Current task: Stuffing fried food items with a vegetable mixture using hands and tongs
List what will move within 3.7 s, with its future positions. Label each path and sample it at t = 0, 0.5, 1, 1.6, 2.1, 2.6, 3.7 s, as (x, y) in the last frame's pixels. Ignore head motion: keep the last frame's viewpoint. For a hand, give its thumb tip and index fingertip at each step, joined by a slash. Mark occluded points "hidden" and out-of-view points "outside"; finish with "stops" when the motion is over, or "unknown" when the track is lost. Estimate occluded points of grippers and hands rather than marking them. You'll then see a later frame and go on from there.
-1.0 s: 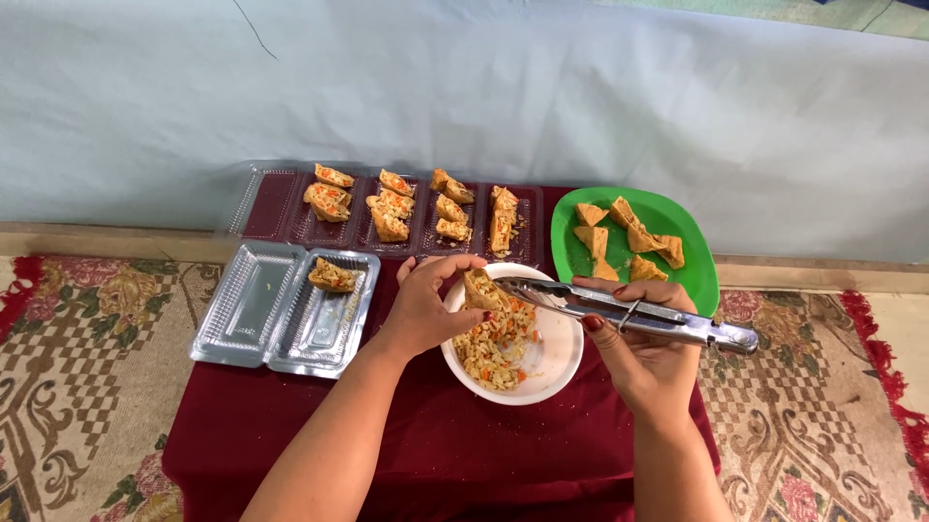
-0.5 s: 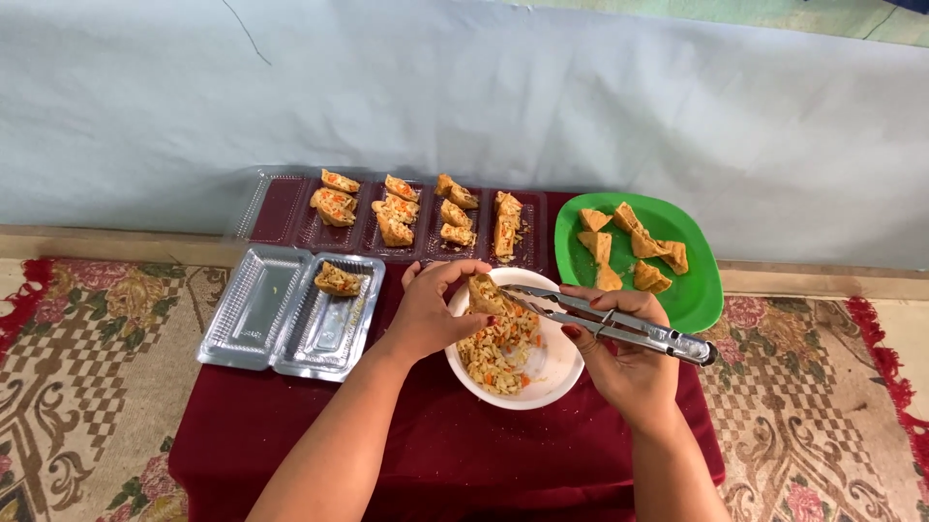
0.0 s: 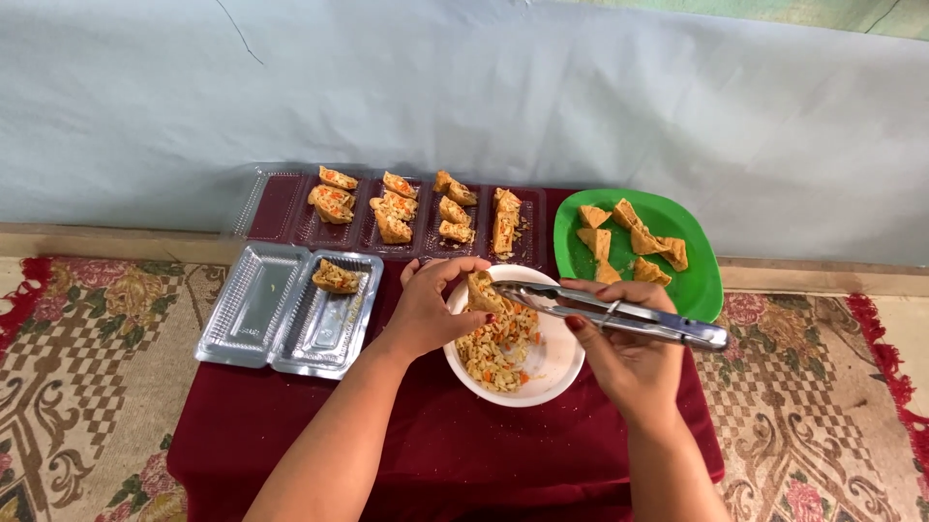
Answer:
metal tongs: (613, 315) (607, 312) (624, 342) (596, 348) (629, 307) (631, 334) (597, 372)
right hand: (568, 316)/(605, 298) (564, 317)/(601, 296) (589, 365)/(608, 327) (565, 362)/(581, 338) (590, 310)/(625, 288) (598, 353)/(615, 320) (564, 383)/(576, 361)

